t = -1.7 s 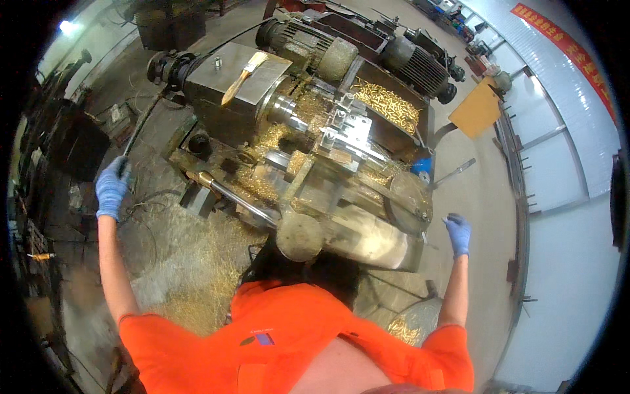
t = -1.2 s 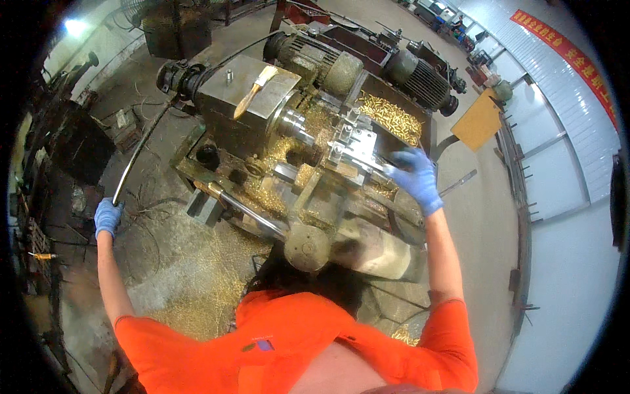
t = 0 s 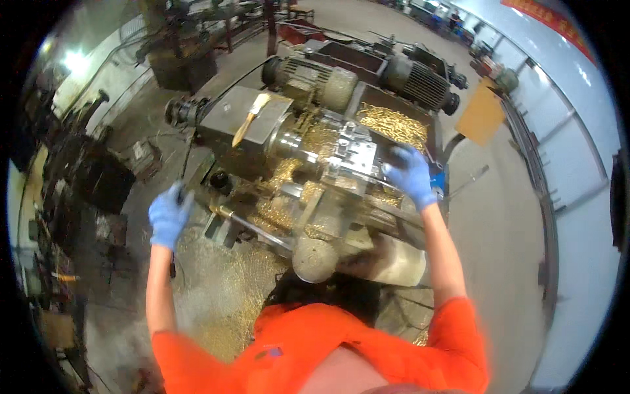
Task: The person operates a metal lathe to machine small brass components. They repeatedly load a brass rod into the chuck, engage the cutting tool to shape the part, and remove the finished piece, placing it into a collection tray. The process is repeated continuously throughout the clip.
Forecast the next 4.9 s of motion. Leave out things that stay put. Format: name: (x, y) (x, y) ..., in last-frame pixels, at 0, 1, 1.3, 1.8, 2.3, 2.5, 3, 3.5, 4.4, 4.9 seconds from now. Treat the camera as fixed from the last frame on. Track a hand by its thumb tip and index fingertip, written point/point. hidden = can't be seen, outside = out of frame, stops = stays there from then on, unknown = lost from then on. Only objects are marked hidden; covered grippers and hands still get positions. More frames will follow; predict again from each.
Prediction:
long curved metal lever: (181, 192) (174, 205) stops
wooden-handled paintbrush: (250, 118) (248, 114) (242, 98) hidden hidden hidden hidden (258, 106) (248, 118) (248, 118)
left hand: (190, 194)/(182, 185) (251, 116)/(246, 115) (245, 95)/(240, 94) (316, 148)/(310, 145) (320, 139)/(312, 137) (323, 114)/(319, 112) (321, 122)/(319, 122) (251, 117)/(241, 106) (201, 137)/(191, 123) (259, 192)/(259, 179)
right hand: (385, 167)/(395, 151) (370, 260)/(376, 251) (377, 266)/(382, 259) (378, 269)/(383, 261) (380, 270)/(385, 263) (382, 275)/(387, 269) (387, 274)/(392, 268) (396, 287)/(400, 285) (432, 339)/(436, 340) (452, 314)/(455, 310)

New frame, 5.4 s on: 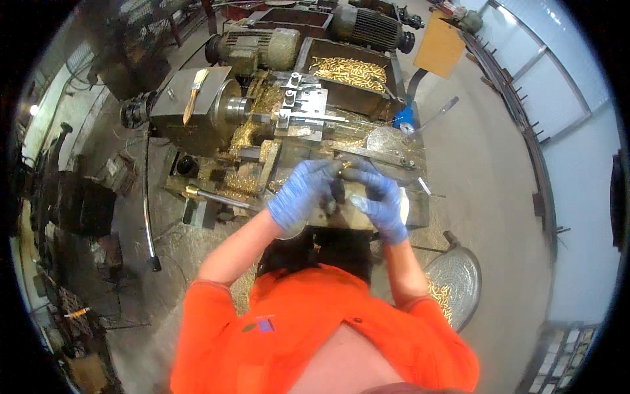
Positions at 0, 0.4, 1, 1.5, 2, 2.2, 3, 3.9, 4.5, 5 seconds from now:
long curved metal lever: (146, 197) (146, 197) (146, 197) (146, 197) (146, 197) (146, 197) (146, 194) (126, 183) (121, 194) (121, 194)
small brass workpiece: (345, 166) (340, 177) (347, 172) (335, 170) (297, 158) hidden hidden hidden (252, 110) (252, 110)
left hand: (338, 165)/(347, 172) (338, 172)/(333, 179) (336, 179)/(326, 173) (327, 166)/(326, 163) (289, 152)/(287, 157) (234, 165)/(233, 165) (162, 244)/(160, 251) (125, 232)/(120, 231) (193, 219)/(187, 217) (186, 203)/(179, 201)
right hand: (350, 203)/(347, 175) (340, 201)/(343, 184) (352, 193)/(351, 182) (330, 190)/(334, 178) (291, 177)/(298, 167) (272, 163)/(281, 154) (261, 133)/(254, 116) (251, 127)/(259, 116) (401, 158)/(407, 149) (431, 156)/(436, 138)

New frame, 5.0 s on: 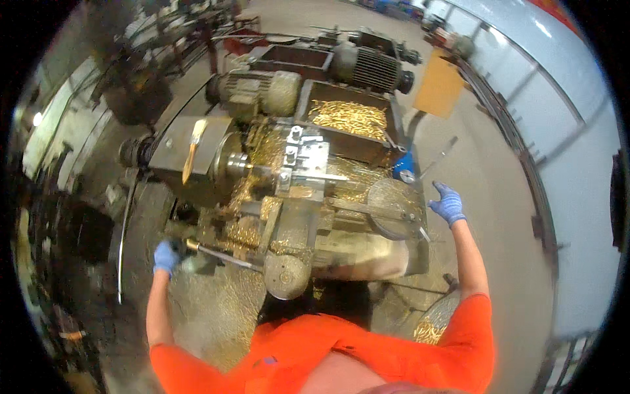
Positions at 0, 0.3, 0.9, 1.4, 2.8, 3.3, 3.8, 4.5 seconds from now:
brass-tipped steel feed lever: (226, 257) (226, 262) (224, 261) (221, 258) (210, 252) (213, 257) (209, 293) (208, 295)
black-handled steel feed lever: (437, 160) (439, 166) (443, 176) (456, 215) (453, 265) (460, 224) (461, 237) (457, 245)
lathe slide with silver tool holder: (306, 159) (305, 159) (302, 156) (294, 156) (279, 154) (291, 155) (289, 168) (286, 168)
left hand: (186, 249)/(179, 246) (204, 234)/(197, 232) (193, 225)/(189, 228) (189, 218)/(188, 222) (180, 217)/(180, 221) (183, 225)/(183, 230) (178, 283)/(180, 287) (176, 287)/(179, 292)
right hand: (431, 203)/(436, 185) (433, 197)/(432, 176) (429, 195)/(432, 177) (435, 218)/(443, 212) (458, 282)/(466, 282) (455, 223)/(462, 220) (472, 244)/(477, 240) (473, 257)/(478, 256)

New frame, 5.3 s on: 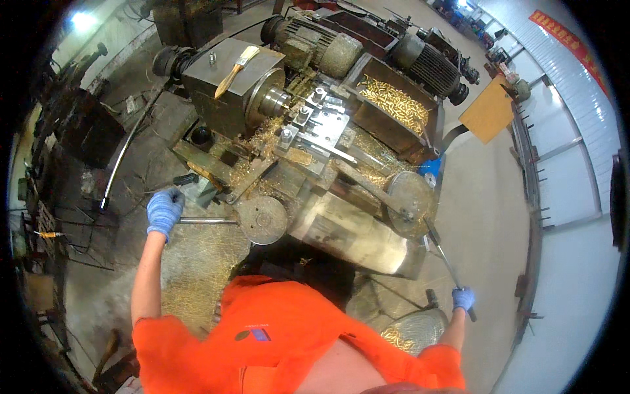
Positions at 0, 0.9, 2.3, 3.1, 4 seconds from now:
black-handled steel feed lever: (451, 270) (449, 275) (444, 283) (446, 276) (456, 261)
left hand: (180, 197)/(176, 194) (181, 193)/(176, 192) (173, 255)/(171, 254) (156, 198)/(155, 194) (175, 205)/(173, 206)
right hand: (457, 289)/(461, 291) (452, 295)/(456, 298) (445, 306)/(449, 308) (445, 306)/(450, 310) (453, 255)/(462, 249)

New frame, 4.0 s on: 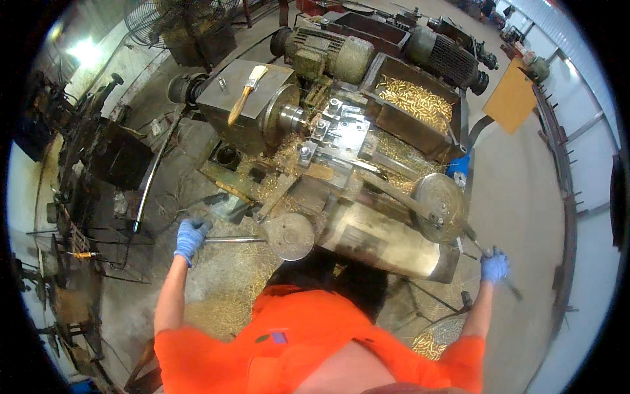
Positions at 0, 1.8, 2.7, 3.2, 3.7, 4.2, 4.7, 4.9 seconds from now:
brass-tipped steel feed lever: (229, 239) (243, 280) (243, 280) (243, 280) (243, 280) (254, 270) stops
left hand: (207, 224)/(205, 225) (286, 161)/(277, 142) (212, 152)/(212, 147) (226, 304)/(222, 301) (232, 260)/(233, 259) (265, 273)/(255, 272) stops
right hand: (487, 255)/(497, 248) (480, 265)/(486, 265) (478, 266)/(485, 268) (479, 269)/(487, 268) (493, 296)/(499, 297) (493, 298)/(497, 300) stops

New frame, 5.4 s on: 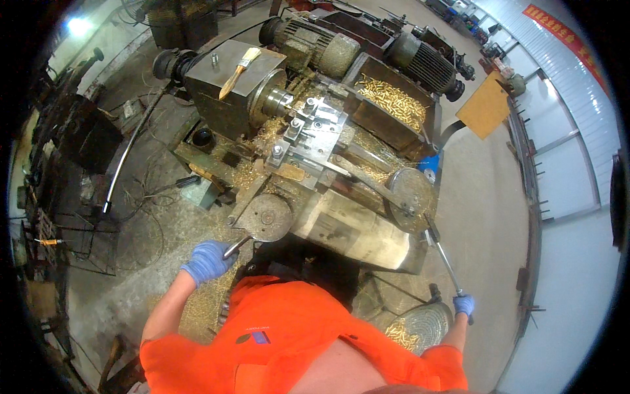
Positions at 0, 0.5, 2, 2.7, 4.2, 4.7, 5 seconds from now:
brass-tipped steel feed lever: (227, 253) (227, 253) (221, 256) (217, 268) (219, 194) (230, 199) (229, 196)
black-handled steel feed lever: (449, 268) (448, 271) (442, 277) (461, 212) (461, 226) (464, 177) (464, 177)
lathe slide with silver tool holder: (317, 130) (316, 130) (313, 129) (326, 138) (332, 115) (339, 119) (339, 119)
left hand: (236, 258)/(228, 257) (234, 257)/(228, 257) (228, 261)/(223, 263) (177, 254)/(185, 260) (201, 140)/(201, 147) (208, 150)/(210, 158) (190, 161)/(194, 162)
right hand: (455, 298)/(461, 300) (453, 301)/(460, 303) (434, 280)/(446, 276) (457, 215)/(465, 205) (449, 220)/(455, 218) (364, 138)/(366, 126) (397, 163)/(404, 157)

